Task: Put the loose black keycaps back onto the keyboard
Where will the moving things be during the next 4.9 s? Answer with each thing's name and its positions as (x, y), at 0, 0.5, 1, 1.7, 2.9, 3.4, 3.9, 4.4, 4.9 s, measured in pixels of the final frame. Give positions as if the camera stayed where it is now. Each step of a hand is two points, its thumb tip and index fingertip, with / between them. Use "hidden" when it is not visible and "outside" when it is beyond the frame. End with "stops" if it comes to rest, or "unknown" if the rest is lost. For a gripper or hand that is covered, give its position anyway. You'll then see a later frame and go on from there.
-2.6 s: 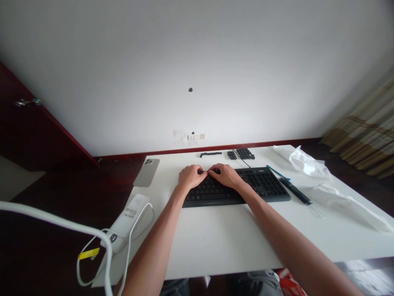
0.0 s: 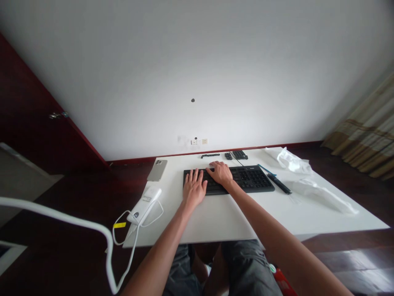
small black keycap: (202, 157) (202, 157) (202, 157) (202, 157) (202, 157) (202, 157) (202, 157) (202, 158) (210, 162)
left hand: (206, 181)/(203, 171) (206, 197)/(202, 181) (206, 194)/(203, 180) (206, 193)/(203, 182) (202, 181)/(200, 175) (186, 157)/(187, 160) stops
right hand: (207, 168)/(210, 165) (212, 167)/(210, 168) (221, 183)/(218, 175) (217, 184)/(215, 180) (218, 183)/(215, 179) (219, 180)/(217, 175) (214, 158)/(209, 157) (204, 158)/(200, 158) (210, 161)/(209, 163)

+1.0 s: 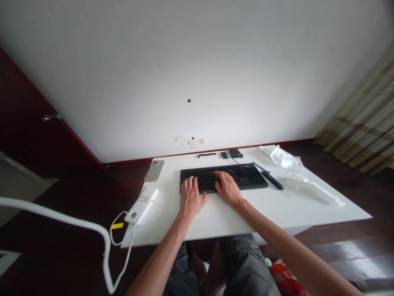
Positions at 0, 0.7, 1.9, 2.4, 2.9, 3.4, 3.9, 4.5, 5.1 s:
small black keycap: (198, 156) (198, 156) (198, 156) (198, 156) (198, 156) (198, 157) (206, 161) (209, 163) (211, 161)
left hand: (202, 192)/(199, 178) (202, 192)/(199, 181) (198, 180)/(196, 174) (182, 156)/(183, 160) (179, 156)/(179, 161) (179, 156)/(181, 160) (180, 156)/(182, 161) stops
right hand: (217, 181)/(213, 174) (213, 182)/(210, 179) (214, 182)/(211, 178) (215, 179)/(213, 174) (209, 157)/(205, 156) (200, 157)/(196, 157) (206, 160)/(205, 162) (211, 161)/(209, 161) (211, 162)/(209, 161)

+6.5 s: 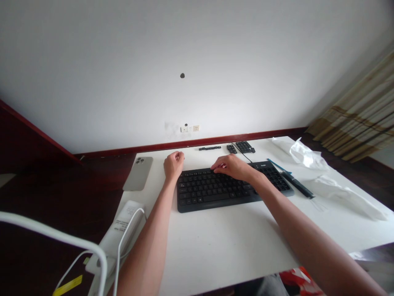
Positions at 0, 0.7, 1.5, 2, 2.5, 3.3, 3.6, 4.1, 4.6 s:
right hand: (215, 170)/(211, 171) (215, 171)/(211, 172) (215, 170)/(212, 171) (213, 167)/(213, 170) (218, 125)/(235, 137) (203, 149)/(214, 156) (198, 158)/(206, 162) (205, 151)/(200, 140) (202, 152)/(198, 147)

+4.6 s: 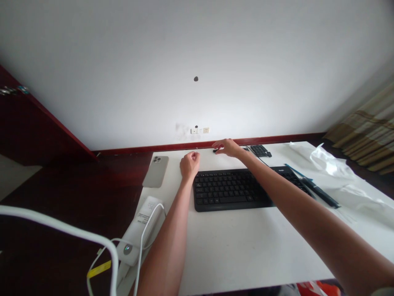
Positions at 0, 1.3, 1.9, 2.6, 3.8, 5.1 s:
small black keycap: (215, 151) (235, 162) (237, 158) (234, 171) (233, 173) hidden
small black keycap: (217, 150) (240, 162) stops
right hand: (216, 153)/(212, 149) (237, 163)/(234, 161) (239, 158)/(234, 158) (237, 171)/(233, 172) (236, 173)/(232, 174) (274, 105)/(276, 129)

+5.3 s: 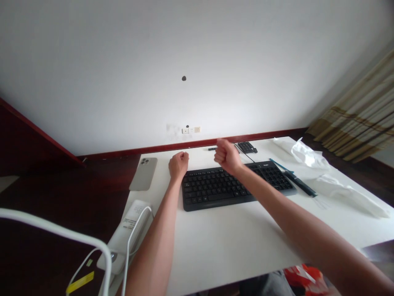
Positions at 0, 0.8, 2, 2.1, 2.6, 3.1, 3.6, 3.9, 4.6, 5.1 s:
small black keycap: (227, 159) (226, 159) (226, 160) (227, 161) (225, 167) (224, 169) (224, 169) hidden hidden hidden
right hand: (219, 135)/(229, 148) (228, 157)/(226, 157) (229, 161)/(224, 159) (228, 161)/(224, 159) (228, 169)/(224, 167) (228, 170)/(224, 170) (227, 170)/(223, 169) (223, 157)/(230, 161) (212, 154)/(224, 160) (207, 161)/(213, 164)

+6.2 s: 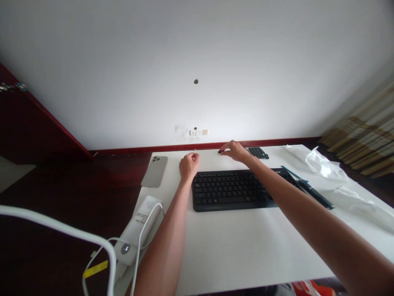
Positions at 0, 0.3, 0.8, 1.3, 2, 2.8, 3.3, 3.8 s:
small black keycap: (220, 152) (236, 160) (240, 164) (239, 164) (244, 172) (241, 170) stops
small black keycap: (223, 151) (239, 159) (243, 164) hidden hidden (244, 164) stops
right hand: (221, 153)/(219, 152) (237, 161)/(235, 159) (243, 165)/(240, 163) (240, 164)/(237, 164) (245, 171)/(242, 170) stops

